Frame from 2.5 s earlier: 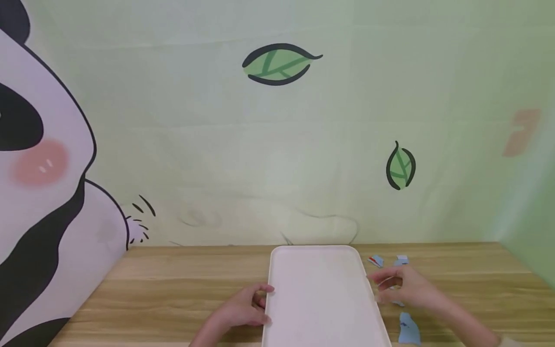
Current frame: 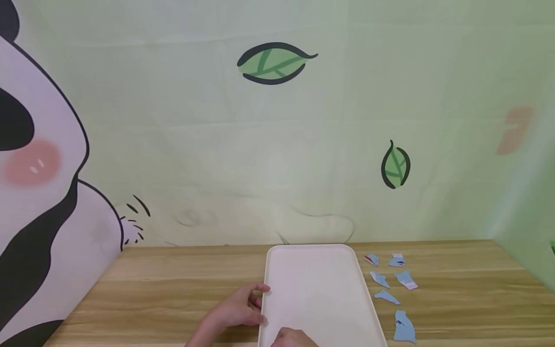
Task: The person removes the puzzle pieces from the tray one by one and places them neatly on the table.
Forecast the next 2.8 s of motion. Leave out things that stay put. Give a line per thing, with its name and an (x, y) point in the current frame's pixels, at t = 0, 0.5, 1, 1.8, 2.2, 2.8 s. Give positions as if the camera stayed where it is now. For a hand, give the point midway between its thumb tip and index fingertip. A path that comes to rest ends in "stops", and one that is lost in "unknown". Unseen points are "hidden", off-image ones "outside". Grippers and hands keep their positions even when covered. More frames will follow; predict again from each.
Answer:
long blue and yellow puzzle piece: hidden hidden (316, 334) (385, 312) (407, 305) hidden

